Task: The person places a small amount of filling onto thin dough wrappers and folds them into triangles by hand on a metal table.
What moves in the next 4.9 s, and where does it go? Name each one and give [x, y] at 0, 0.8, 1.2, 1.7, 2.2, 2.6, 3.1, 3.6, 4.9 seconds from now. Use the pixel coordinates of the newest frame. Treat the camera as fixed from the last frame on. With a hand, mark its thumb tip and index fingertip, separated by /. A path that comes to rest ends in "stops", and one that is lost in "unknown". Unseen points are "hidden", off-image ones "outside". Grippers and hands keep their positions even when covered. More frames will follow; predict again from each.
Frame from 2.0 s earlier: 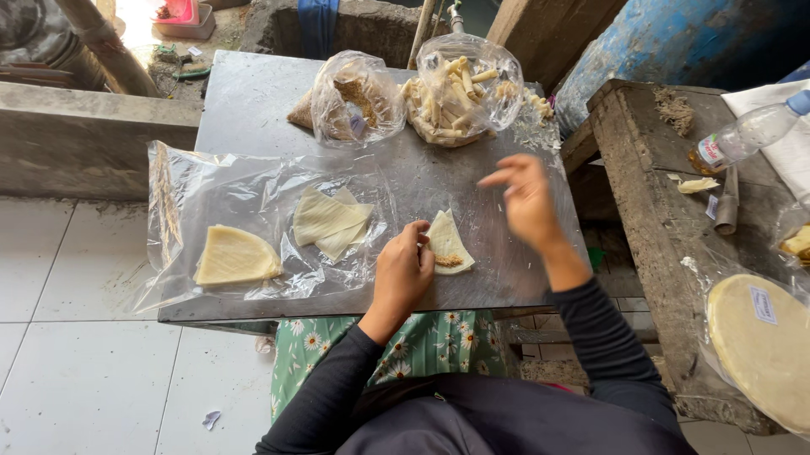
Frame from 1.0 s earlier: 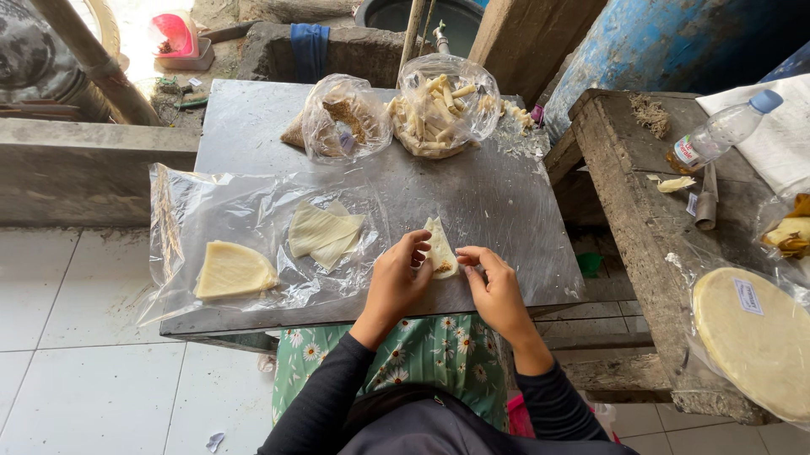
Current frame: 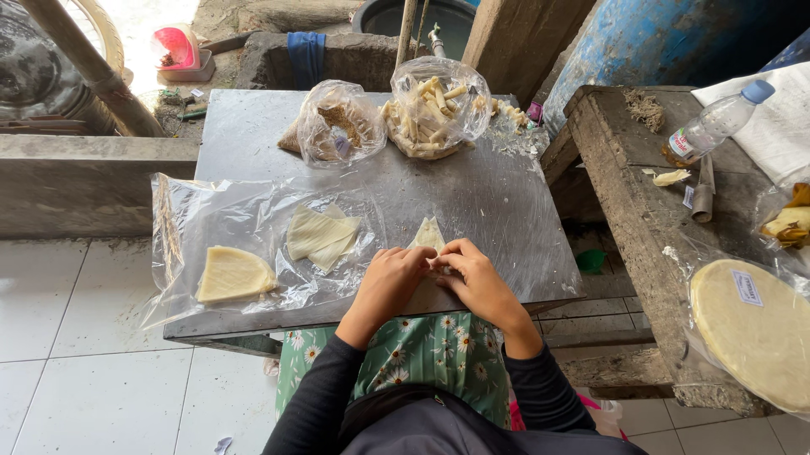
triangular dough wrapper: [429, 240] [430, 238] [432, 241] [433, 239] [430, 236] [428, 234] [428, 227] [429, 223] hidden
left hand: [429, 269]/[431, 255] [424, 253]/[418, 231] [426, 252]/[423, 238] [427, 256]/[426, 240] [428, 247]/[420, 233] [421, 239]/[424, 225] [419, 227]/[403, 195] [412, 188]/[397, 151] [418, 262]/[411, 234]
right hand: [438, 280]/[434, 266] [435, 252]/[439, 245] [439, 254]/[441, 251] [440, 260]/[441, 252] [435, 252]/[440, 248] [431, 242]/[435, 237] [430, 228]/[441, 212] [421, 185]/[435, 179] [529, 136]/[511, 123]

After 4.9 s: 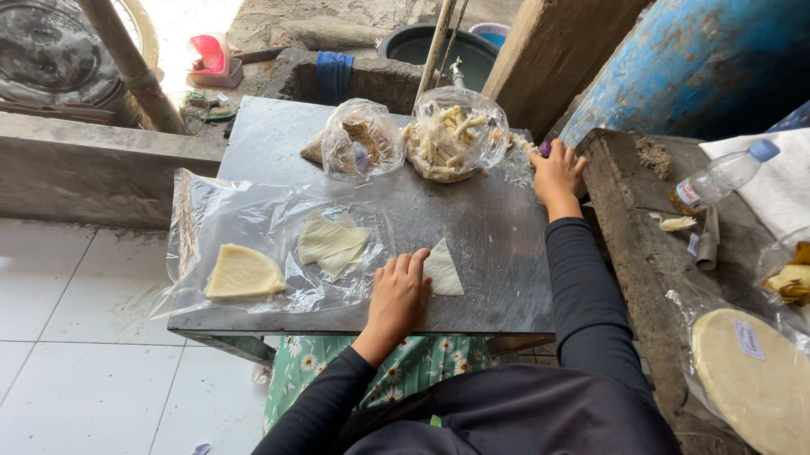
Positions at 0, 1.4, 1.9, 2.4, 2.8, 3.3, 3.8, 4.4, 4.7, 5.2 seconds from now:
small white paper scoop: [361, 157] [361, 157] [361, 157] [361, 157] [361, 157] [361, 157] [361, 157] [374, 147] [376, 157] hidden
right hand: [544, 171]/[528, 157] [482, 251]/[445, 244] [483, 245]/[454, 238] [544, 168]/[530, 156] [528, 203]/[502, 182] [480, 254]/[451, 252] [455, 200]/[443, 191] [380, 147]/[374, 143] [385, 154]/[385, 142] [382, 150]/[380, 148]

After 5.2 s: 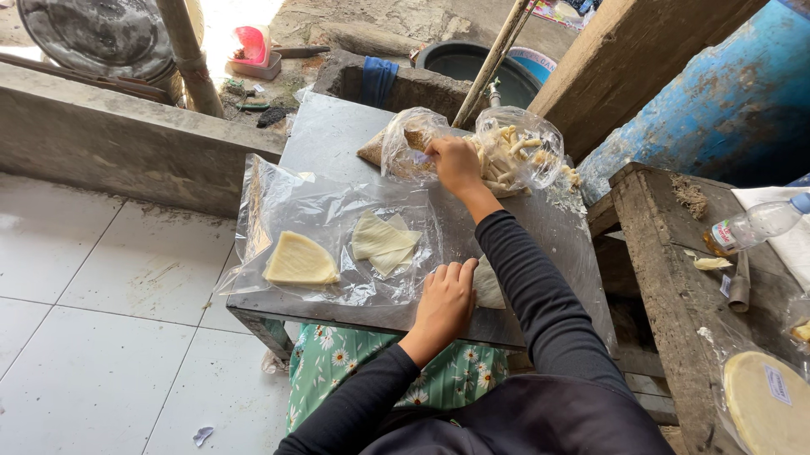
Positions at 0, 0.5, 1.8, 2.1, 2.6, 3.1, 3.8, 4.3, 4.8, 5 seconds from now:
small white paper scoop: hidden hidden [509, 283] [494, 212] [415, 149] stops
left hand: [472, 291]/[474, 260] [475, 292]/[468, 259] [464, 286]/[460, 254] [467, 288]/[463, 256] [468, 286]/[466, 256] [482, 291]/[486, 260] [483, 290]/[490, 261] [470, 298]/[488, 272] stops
right hand: [430, 157]/[428, 155] [415, 147]/[413, 144] [516, 288]/[516, 281] [507, 219]/[513, 210] [457, 179]/[458, 166] [504, 307]/[511, 300] [490, 294]/[494, 287] [484, 298]/[486, 289] [486, 290]/[486, 283] [485, 290]/[486, 286]

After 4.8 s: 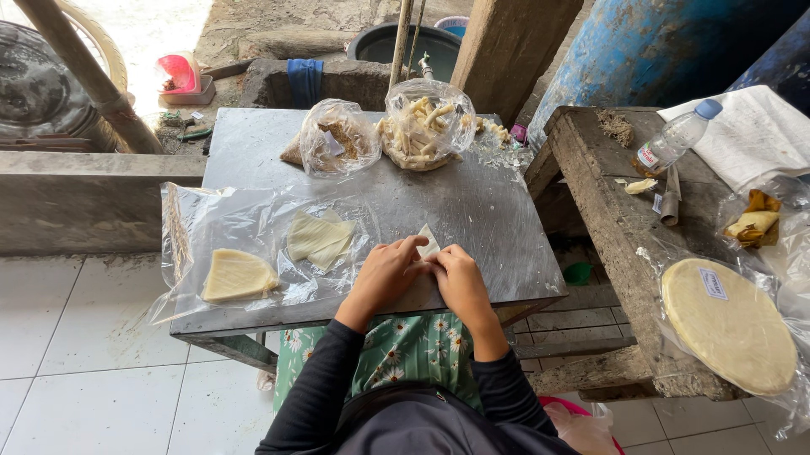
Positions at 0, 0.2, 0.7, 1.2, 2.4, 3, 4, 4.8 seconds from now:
triangular dough wrapper: [427, 246] [426, 246] [422, 243] [424, 241] [423, 236] [426, 221] [432, 144] hidden
small pile of thin dough wrappers: [320, 239] [320, 239] [320, 239] [320, 239] [320, 239] [320, 239] [320, 239] [341, 185]
left hand: [422, 264]/[423, 243] [422, 260]/[423, 243] [417, 249]/[421, 230] [420, 251]/[414, 236] [414, 231]/[405, 210] [416, 188]/[401, 154] [295, 226]/[296, 203] [339, 177]/[336, 160]
right hand: [429, 263]/[428, 257] [428, 263]/[430, 260] [425, 253]/[433, 247] [430, 253]/[437, 252] [427, 235]/[440, 225] [420, 188]/[435, 185] [429, 139]/[439, 142] [461, 129]/[458, 133]

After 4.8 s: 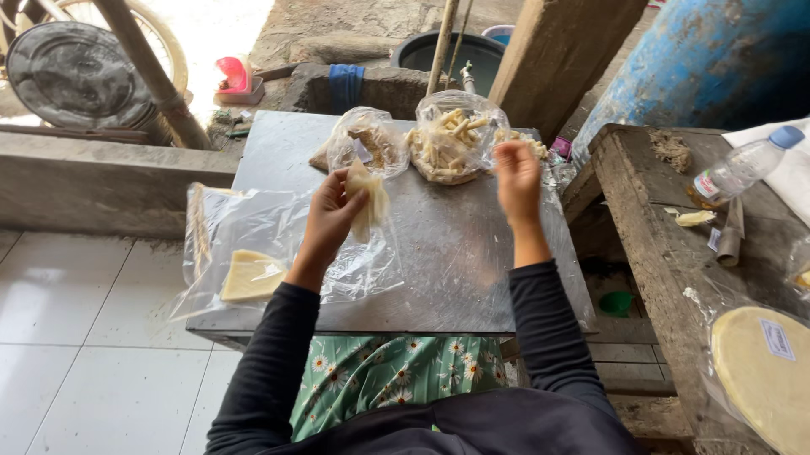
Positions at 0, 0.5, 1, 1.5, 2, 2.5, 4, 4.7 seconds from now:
small pile of thin dough wrappers: [366, 200] [434, 196] [424, 228] [424, 244] [395, 219] stops
triangular dough wrapper: hidden hidden hidden [461, 237] [473, 237] [464, 234] [478, 260] [467, 244]
left hand: [365, 192]/[363, 174] [400, 180]/[409, 176] [428, 200]/[426, 180] [437, 214]/[434, 188] [465, 239]/[465, 221] [448, 251]/[444, 220] [463, 259]/[467, 232] [457, 242]/[448, 214]
right hand: [497, 148]/[493, 152] [451, 189]/[443, 183] [447, 195]/[444, 187] [469, 228]/[471, 224] [563, 176]/[563, 163] [552, 173]/[543, 155] [518, 240]/[494, 235] [499, 231]/[478, 229]

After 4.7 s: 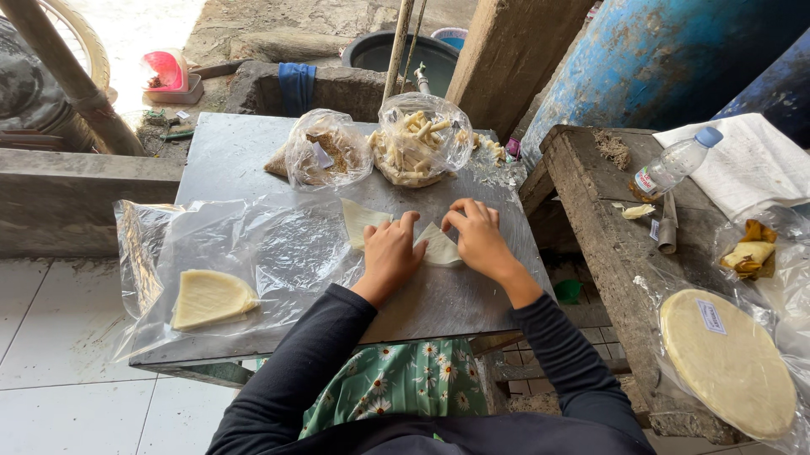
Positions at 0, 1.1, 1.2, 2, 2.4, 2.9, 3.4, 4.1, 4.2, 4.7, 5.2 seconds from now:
small white paper scoop: [321, 155] [321, 155] [321, 155] [321, 155] [321, 155] [321, 152] [338, 151] [353, 156] [357, 156] [430, 226] [440, 246]
left hand: [425, 243]/[415, 215] [424, 247]/[413, 217] [424, 246]/[412, 217] [422, 248]/[411, 219] [403, 235]/[398, 219] [310, 164]/[262, 148] [309, 148]/[288, 131] [319, 190]/[306, 169] [336, 206]/[326, 184] [414, 253]/[404, 226] [410, 250]/[408, 225]
right hand: [466, 231]/[445, 229] [452, 237]/[433, 224] [453, 232]/[432, 222] [458, 244]/[437, 249] [357, 171]/[352, 166] [329, 157]/[336, 151] [349, 158]/[352, 154] [356, 157]/[358, 150] [362, 158]/[365, 153] [441, 234]/[440, 229] [448, 246]/[449, 245]

